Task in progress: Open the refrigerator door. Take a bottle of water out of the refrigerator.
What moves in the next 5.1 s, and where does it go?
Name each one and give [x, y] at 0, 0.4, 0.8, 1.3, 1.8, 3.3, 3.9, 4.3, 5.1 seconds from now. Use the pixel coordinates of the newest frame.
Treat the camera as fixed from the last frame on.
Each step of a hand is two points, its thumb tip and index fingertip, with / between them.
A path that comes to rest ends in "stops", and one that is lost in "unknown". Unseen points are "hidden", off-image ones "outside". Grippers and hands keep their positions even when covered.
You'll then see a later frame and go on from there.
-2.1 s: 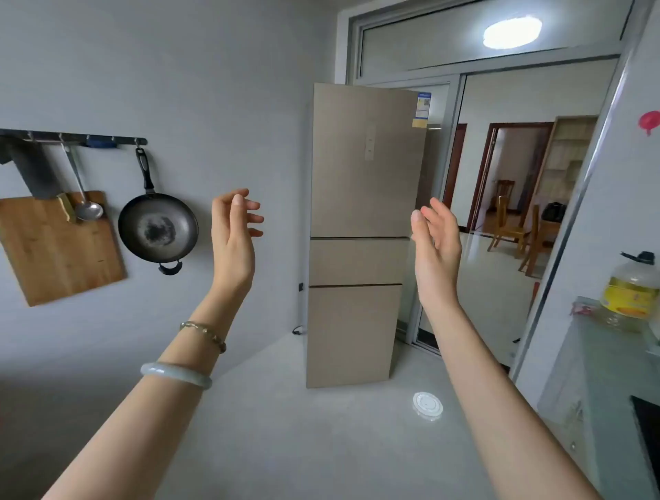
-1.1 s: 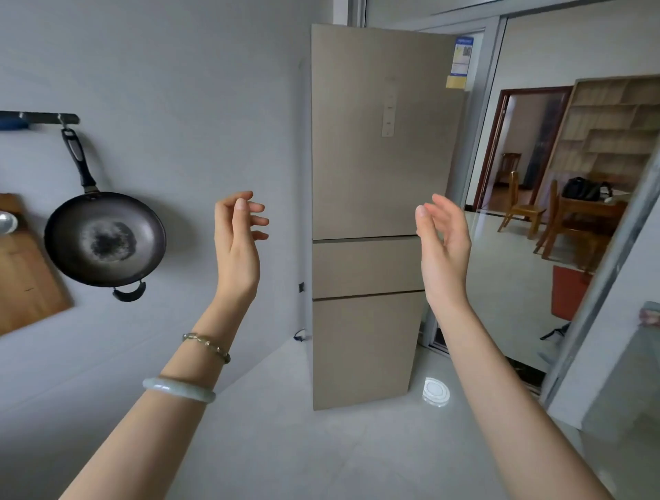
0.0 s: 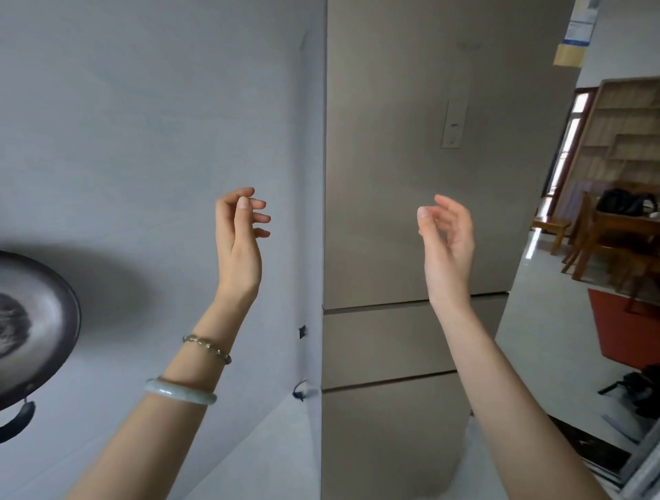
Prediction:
beige upper refrigerator door: [433, 144] [433, 144] [433, 144] [433, 144] [433, 144] [508, 181] [599, 188] [631, 185] outside
left hand: [239, 200]/[254, 194] [250, 182]/[262, 179] [266, 185]/[276, 180] [287, 200]/[290, 196] [326, 209]/[312, 201] [479, 274]/[463, 250] [587, 299]/[594, 282] [491, 303]/[478, 285] [566, 327]/[552, 304]
right hand: [423, 211]/[435, 200] [401, 195]/[413, 183] [405, 192]/[416, 181] [391, 180]/[403, 163] [387, 173]/[403, 148] [513, 233]/[544, 195] outside outside outside

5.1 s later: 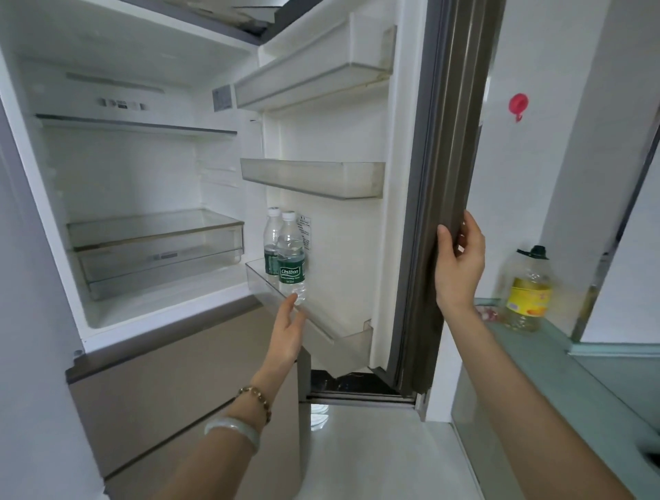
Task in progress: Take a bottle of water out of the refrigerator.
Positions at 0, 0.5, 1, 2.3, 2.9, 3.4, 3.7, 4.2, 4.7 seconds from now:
beige upper refrigerator door: [345, 196] [357, 192] [364, 191] [346, 184] stops
clear water bottle with green label: [291, 260] [291, 260] [291, 260] [293, 246] [279, 228] [278, 248] [330, 288] [469, 322] outside
left hand: [303, 311]/[296, 294] [327, 313]/[324, 294] [340, 311]/[337, 293] [274, 285]/[278, 281] [268, 271]/[272, 266] [279, 276]/[297, 270] [320, 318]/[334, 309] [433, 343]/[466, 361] [619, 415]/[644, 445]
right hand: [444, 227]/[463, 211] [452, 248]/[461, 229] [447, 253]/[465, 232] [294, 264]/[322, 254] [287, 250]/[308, 233] [270, 270]/[286, 246] [311, 313]/[325, 279] [437, 345]/[462, 311] [639, 402]/outside

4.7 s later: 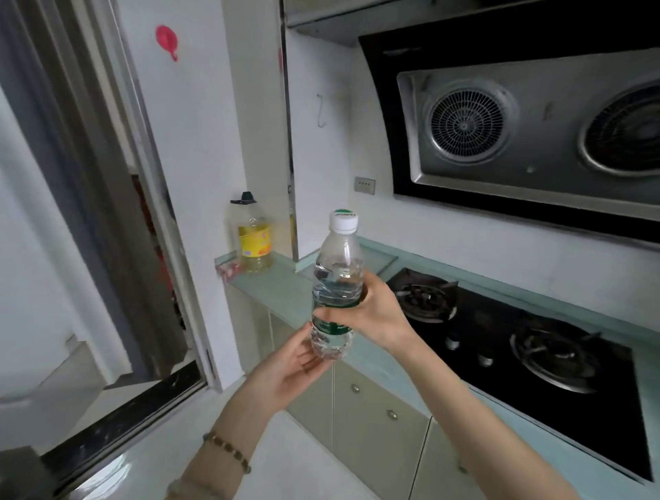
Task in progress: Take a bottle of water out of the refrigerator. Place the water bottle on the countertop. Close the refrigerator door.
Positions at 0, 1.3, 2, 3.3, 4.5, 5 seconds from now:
clear water bottle with green label: [336, 288] [360, 228] [364, 236] [368, 229] [368, 229] hidden
left hand: [314, 323]/[334, 332] [352, 243]/[354, 244] [360, 244]/[360, 250] [336, 202]/[338, 201] [299, 223]/[282, 209] [211, 270]/[168, 250]
right hand: [316, 313]/[334, 279] [350, 232]/[363, 224] [356, 239]/[365, 235] [368, 201]/[379, 198] [345, 206]/[345, 185] [256, 223]/[258, 188]

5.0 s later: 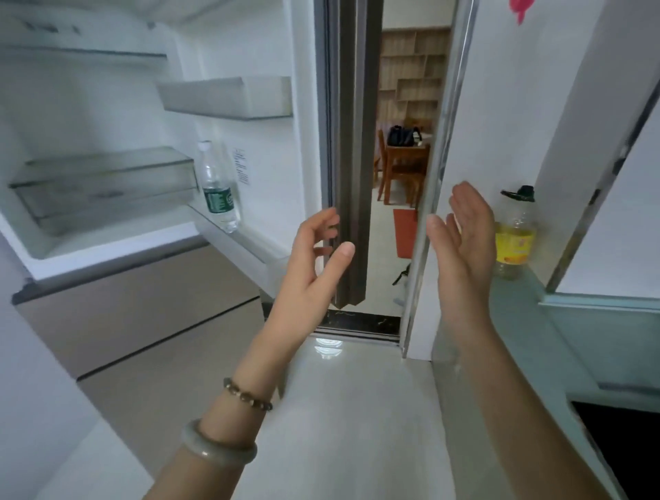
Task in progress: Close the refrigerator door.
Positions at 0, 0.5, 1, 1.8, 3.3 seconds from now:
beige upper refrigerator door: [270, 129] [270, 129] [270, 129] [127, 117] [90, 107]
left hand: [346, 242]/[337, 211] [276, 227]/[260, 199] [277, 231]/[256, 206] [96, 261]/[51, 241] outside
right hand: [426, 218]/[457, 181] [375, 195]/[396, 169] [364, 197]/[372, 180] [114, 237]/[104, 205] [33, 214]/[24, 179]

